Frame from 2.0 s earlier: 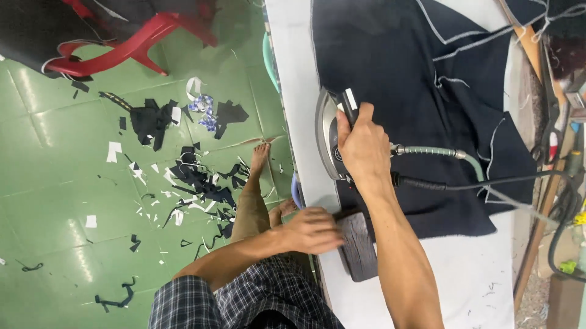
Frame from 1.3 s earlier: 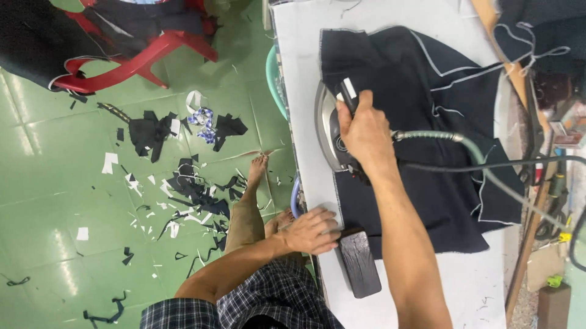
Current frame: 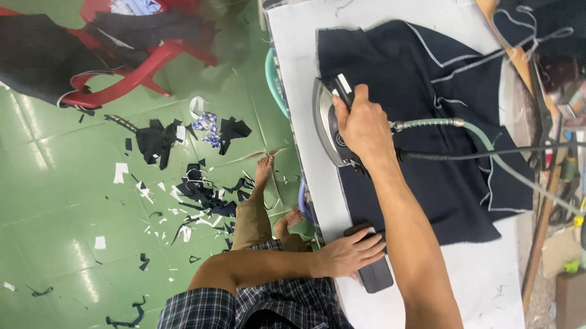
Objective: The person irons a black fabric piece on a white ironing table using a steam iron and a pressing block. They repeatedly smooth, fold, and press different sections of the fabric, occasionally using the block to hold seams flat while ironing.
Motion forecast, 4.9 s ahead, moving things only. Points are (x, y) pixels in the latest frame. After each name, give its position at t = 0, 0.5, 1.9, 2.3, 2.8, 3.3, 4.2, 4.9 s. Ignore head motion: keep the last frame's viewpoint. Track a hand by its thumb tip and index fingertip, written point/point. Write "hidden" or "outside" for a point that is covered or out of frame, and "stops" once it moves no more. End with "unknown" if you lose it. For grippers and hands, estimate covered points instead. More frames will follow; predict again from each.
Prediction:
black and silver steam iron: (341, 126) (356, 188) (351, 145) (382, 247) (414, 284) (442, 265) (452, 265) (480, 254)
dark rectangular pressing block: (371, 260) (369, 262) (288, 205) (311, 181) (355, 249) (352, 216) stops
large black fabric piece with white stitched edges: (419, 133) (419, 133) (419, 133) (419, 133) (419, 133) (419, 133) (413, 149) (393, 130)
left hand: (358, 283)/(386, 254) (363, 286)/(392, 273) (275, 227)/(282, 217) (304, 199)/(318, 175) (352, 265)/(374, 256) (352, 230)/(372, 223) (542, 177)/(576, 178) (479, 227)/(496, 220)
right hand: (337, 101)/(356, 104) (351, 171)/(367, 169) (339, 129)/(353, 128) (358, 244)/(375, 233) (426, 279)/(430, 285) (476, 262)/(464, 274) (475, 263)/(458, 273) (496, 250)/(490, 263)

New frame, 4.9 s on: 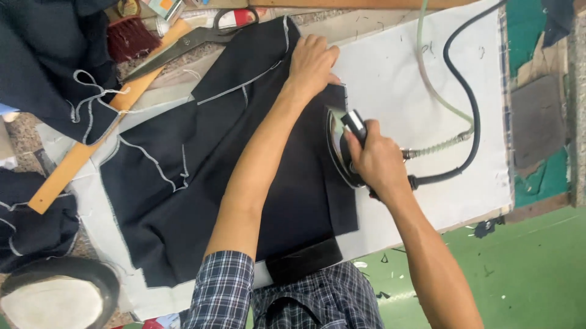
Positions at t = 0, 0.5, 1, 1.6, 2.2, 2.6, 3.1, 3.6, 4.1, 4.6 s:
black and silver steam iron: (351, 151) (352, 120) (349, 112) (368, 208) (371, 242) (368, 235) (369, 234) (368, 230) (353, 152) (361, 107)
dark rectangular pressing block: (304, 261) (304, 261) (305, 262) (250, 224) (239, 223) (239, 225) (240, 225) (241, 226) (350, 225) (353, 219)
left hand: (338, 81)/(329, 63) (273, 15)/(261, 7) (336, 280)/(329, 250) (268, 235)/(256, 221) (258, 232)/(241, 220) (258, 232)/(242, 220) (258, 232)/(241, 220) (261, 234)/(247, 219) (366, 234)/(359, 215) (370, 224)/(359, 205)
right hand: (347, 135)/(365, 132) (342, 100)/(362, 101) (339, 78)/(356, 76) (365, 183)/(380, 180) (368, 223)/(383, 219) (366, 217)/(381, 212) (364, 215)/(380, 211) (363, 211)/(378, 205) (340, 129)/(357, 124) (340, 77)/(359, 73)

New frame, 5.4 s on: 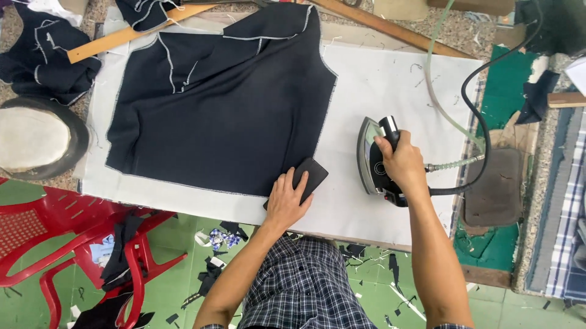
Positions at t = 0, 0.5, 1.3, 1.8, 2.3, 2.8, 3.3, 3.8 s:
black and silver steam iron: (381, 163) (395, 211) (386, 136) (377, 135) stops
dark rectangular pressing block: (297, 187) (352, 122) (221, 192) (102, 170) (114, 141) stops
large black fabric piece with white stitched edges: (229, 108) (229, 108) (229, 108) (244, 113) (253, 108) stops
left hand: (312, 193)/(307, 172) (363, 138)/(364, 115) (225, 202)/(217, 182) (104, 173)/(81, 156) (122, 139)/(100, 126) (212, 176)/(208, 147) (220, 175)/(221, 150) (219, 170)/(216, 147)
right hand: (378, 138)/(397, 141) (396, 190)/(413, 194) (395, 105)/(420, 100) (323, 156)/(329, 154) (275, 137)/(280, 135) (228, 192)/(234, 173) (221, 200)/(225, 182) (191, 146)/(197, 142)

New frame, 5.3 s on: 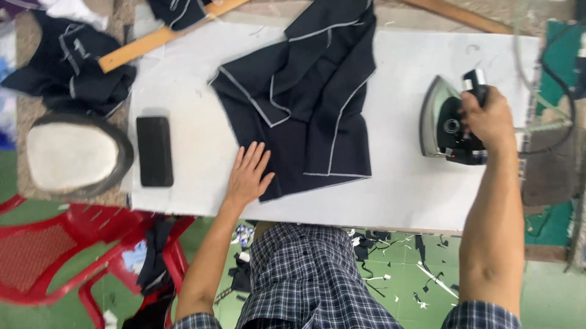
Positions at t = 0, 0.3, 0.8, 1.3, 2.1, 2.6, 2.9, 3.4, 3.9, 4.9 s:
black and silver steam iron: (452, 122) (434, 158) (331, 225) (265, 186) (256, 188) (257, 188) (254, 190) (266, 196) (272, 203) (280, 203)
dark rectangular pressing block: (155, 151) (155, 151) (155, 151) (155, 151) (155, 151) (155, 151) (157, 157) (176, 244) (170, 261) (189, 236)
left hand: (274, 173)/(270, 152) (283, 208)/(281, 183) (251, 179)/(255, 154) (246, 136)/(258, 121) (184, 164)/(164, 140) (183, 166)/(165, 143) (177, 169)/(148, 147) (162, 250)/(164, 242) (158, 275)/(178, 246) (188, 242)/(180, 230)
right hand: (465, 94)/(471, 101) (450, 135)/(452, 140) (333, 226)/(354, 211) (251, 182)/(273, 179) (249, 171)/(269, 171) (249, 177)/(269, 174) (249, 184)/(266, 177) (260, 211)/(257, 191) (267, 213)/(267, 194) (273, 209)/(277, 191)

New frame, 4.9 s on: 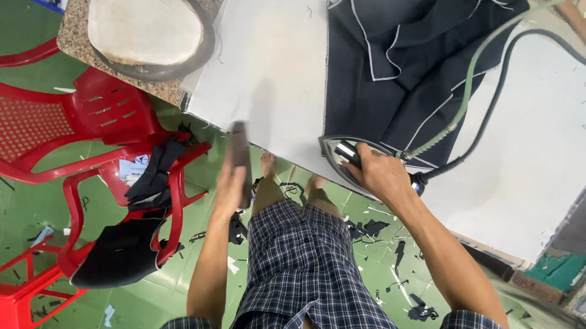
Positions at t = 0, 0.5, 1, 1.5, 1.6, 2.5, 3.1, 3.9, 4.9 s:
black and silver steam iron: (363, 164) (441, 223) (348, 95) (324, 64) (324, 47) (323, 22) (322, 72) (323, 26) (314, 34)
dark rectangular pressing block: (240, 164) (347, 162) (343, 157) (343, 157) (343, 157) (343, 157) (343, 157) (343, 157) (261, 111)
large black fabric piece with white stitched edges: (403, 73) (403, 73) (403, 73) (414, 49) (415, 44) (406, 69) stops
left hand: (245, 170)/(236, 155) (354, 179)/(370, 158) (286, 35)/(287, 28) outside outside (267, 50)/(265, 25) (265, 60)/(257, 25) (271, 71)/(268, 44) (260, 135)/(268, 106)
right hand: (348, 168)/(358, 152) (437, 205)/(459, 203) (356, 72)/(385, 71) (325, 41)/(345, 53) (323, 24)/(343, 39) outside (322, 37)/(343, 48) outside outside/(332, 8)

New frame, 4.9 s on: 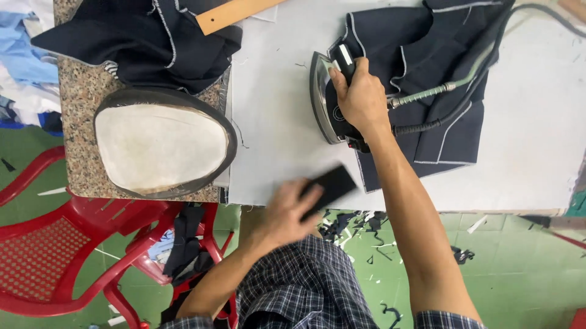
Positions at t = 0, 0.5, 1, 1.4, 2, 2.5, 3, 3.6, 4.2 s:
black and silver steam iron: (337, 101) (345, 131) (367, 194) (455, 242) (557, 128) (562, 131) (579, 123) stops
dark rectangular pressing block: (319, 194) (276, 158) (278, 160) (350, 180) (347, 171) (259, 129) stops
large black fabric piece with white stitched edges: (417, 91) (417, 91) (417, 91) (417, 91) (417, 91) (417, 91) (417, 91) (416, 136) (414, 155)
left hand: (323, 215)/(324, 188) (285, 173)/(278, 148) (290, 171)/(281, 149) (358, 193)/(362, 170) (364, 176)/(356, 162) (278, 137)/(266, 117) (365, 155)/(343, 145) (300, 218)/(297, 218) (385, 191)/(383, 168)
right hand: (333, 71)/(351, 74) (343, 105)/(362, 105) (363, 182)/(377, 182) (459, 223)/(464, 218) outside (547, 156)/outside (523, 127)/(547, 120) (513, 193)/(514, 192) (449, 183)/(460, 163)

